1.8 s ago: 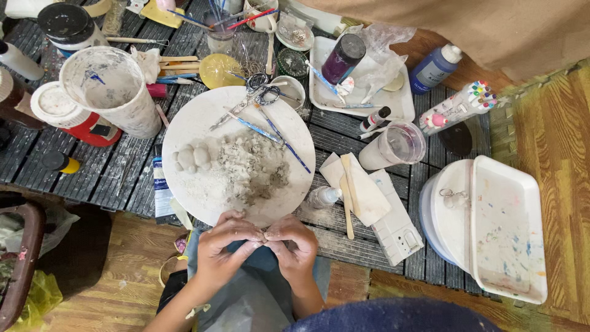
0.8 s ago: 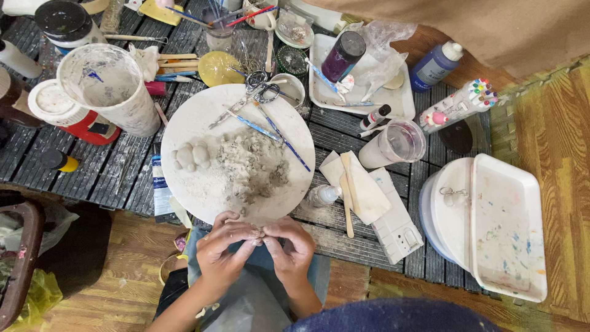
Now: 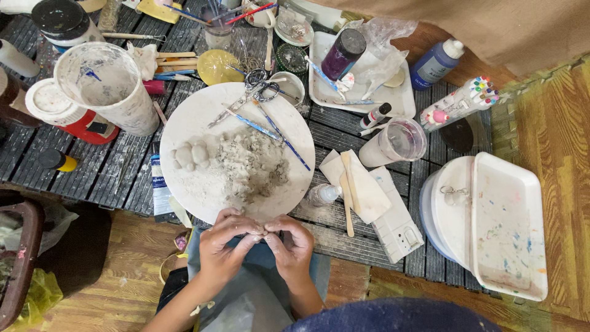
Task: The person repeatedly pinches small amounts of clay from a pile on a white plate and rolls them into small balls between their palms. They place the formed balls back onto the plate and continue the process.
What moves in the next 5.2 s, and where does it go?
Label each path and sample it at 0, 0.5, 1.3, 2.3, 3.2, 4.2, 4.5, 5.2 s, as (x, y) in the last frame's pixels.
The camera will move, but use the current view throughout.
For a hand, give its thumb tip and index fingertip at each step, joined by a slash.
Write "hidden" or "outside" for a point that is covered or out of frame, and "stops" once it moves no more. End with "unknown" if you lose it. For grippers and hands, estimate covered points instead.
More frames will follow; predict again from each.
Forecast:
small grey clay piece: (264, 232) (265, 234) (242, 209) (247, 212) (248, 212) (248, 213) stops
left hand: (260, 236)/(258, 231) (262, 240)/(259, 231) (240, 228)/(237, 209) (243, 223)/(238, 210) (243, 220)/(240, 209) (242, 221)/(236, 204) (243, 221)/(235, 201) (248, 226)/(235, 201)
right hand: (266, 234)/(271, 227) (269, 237)/(270, 233) (269, 213)/(273, 209) (254, 216)/(257, 207) stops

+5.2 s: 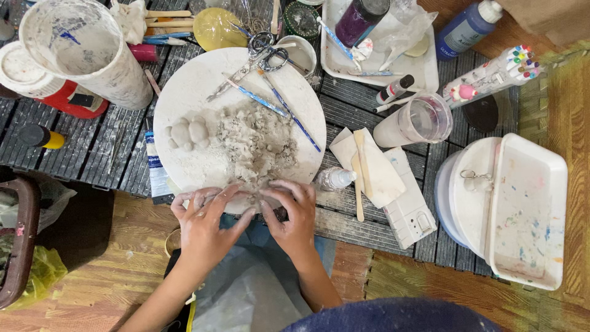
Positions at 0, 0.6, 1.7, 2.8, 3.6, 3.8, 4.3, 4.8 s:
small grey clay piece: (255, 198) (256, 199) (259, 212) stops
left hand: (251, 211)/(236, 186) (249, 206)/(234, 189) (253, 221)/(236, 194) (253, 221)/(242, 204) (253, 227)/(249, 218) (254, 227)/(248, 218) (253, 224)/(250, 216) (255, 223)/(253, 214)
right hand: (262, 203)/(263, 191) (263, 202)/(263, 193) (265, 214)/(265, 206) stops

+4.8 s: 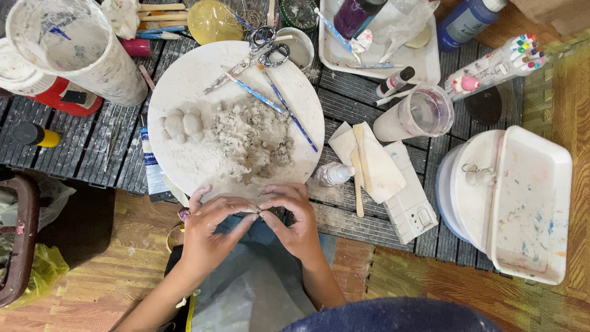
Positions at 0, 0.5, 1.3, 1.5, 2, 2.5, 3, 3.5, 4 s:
left hand: (252, 219)/(250, 211) (258, 222)/(257, 211) (258, 220)/(254, 212) (258, 220)/(254, 213) (259, 222)/(257, 212) (259, 222)/(258, 213) (261, 223)/(257, 210) (263, 225)/(259, 209) (260, 219)/(256, 209)

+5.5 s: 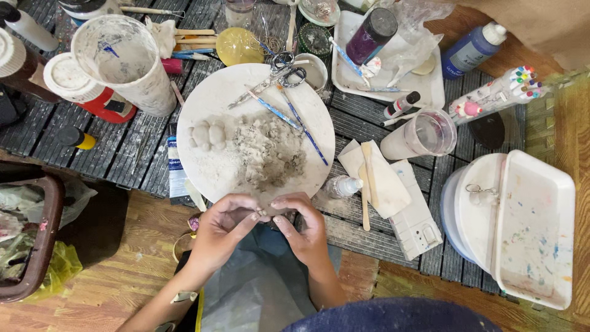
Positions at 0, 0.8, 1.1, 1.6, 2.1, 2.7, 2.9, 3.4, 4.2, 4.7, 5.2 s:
small grey clay piece: (262, 214) (271, 213) (272, 213) (272, 213) (275, 210) (273, 212) (272, 209) (270, 212) (256, 204) (247, 198) (248, 201)
left hand: (254, 219)/(256, 204) (266, 220)/(259, 196) (266, 220)/(257, 198) (263, 219)/(255, 197) (268, 221)/(266, 210) (269, 219)/(264, 202) (266, 217)/(261, 197) (267, 221)/(261, 199) (252, 212)/(243, 189) (246, 211)/(231, 187) (246, 212)/(233, 187)
right hand: (275, 218)/(276, 206) (274, 215)/(275, 207) (275, 216)/(277, 208) (275, 217)/(278, 207) (280, 214)/(282, 205) (282, 212)/(280, 206) (282, 215)/(282, 205) (279, 215)/(280, 209) (284, 186)/(287, 178) (262, 179)/(264, 170) (274, 175)/(276, 167)

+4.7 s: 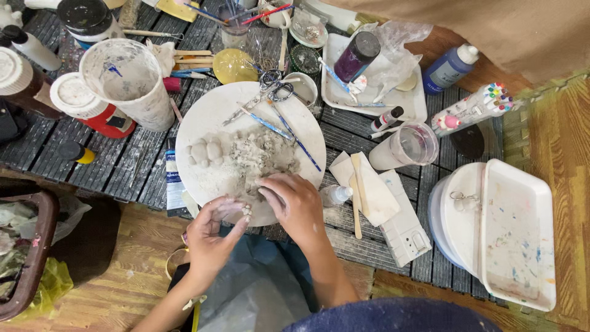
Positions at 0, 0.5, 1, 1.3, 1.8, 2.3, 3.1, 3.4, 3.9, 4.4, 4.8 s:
small grey clay piece: (246, 210) (247, 213) (262, 225) (264, 225) (263, 223) (264, 223) (267, 219) (273, 224) (272, 224) (260, 225) (260, 230)
left hand: (245, 223)/(230, 200) (245, 223)/(232, 200) (261, 232)/(257, 213) (263, 234)/(258, 215) (262, 234)/(254, 214) (262, 235)/(258, 216) (263, 228)/(262, 209) (269, 232)/(270, 220) (267, 230)/(263, 222) (257, 230)/(256, 220) (259, 235)/(249, 228)
right hand: (261, 191)/(263, 182) (272, 186)/(274, 179) (277, 167)/(269, 154) (259, 155)/(253, 151) (266, 159)/(272, 153) (279, 189)/(278, 180) (280, 217)/(279, 209) (280, 225)/(282, 220) (276, 223)/(277, 218) (267, 175)/(268, 169) (275, 207)/(272, 199)

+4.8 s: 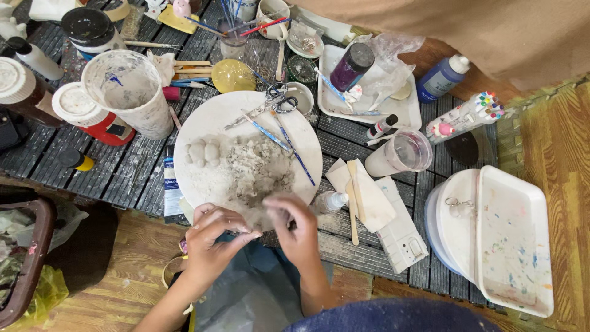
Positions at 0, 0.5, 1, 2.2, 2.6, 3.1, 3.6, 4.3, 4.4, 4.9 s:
small grey clay piece: (257, 231) (256, 222) (234, 214) (255, 229) (258, 231) (262, 235) (266, 237) stops
left hand: (256, 237)/(246, 229) (254, 228)/(253, 217) (240, 222)/(228, 202) (250, 239)/(249, 225) (254, 239)/(254, 225) (262, 245)/(261, 231) (263, 246)/(261, 235) (261, 241)/(252, 211) (261, 241)/(253, 212) (265, 245)/(261, 237)
right hand: (271, 209)/(269, 201) (262, 234)/(265, 217) (282, 225)/(284, 220) (288, 221)/(284, 222) (279, 232)/(284, 220) (281, 233)/(279, 223) (274, 242)/(282, 227) (270, 241)/(274, 230) stops

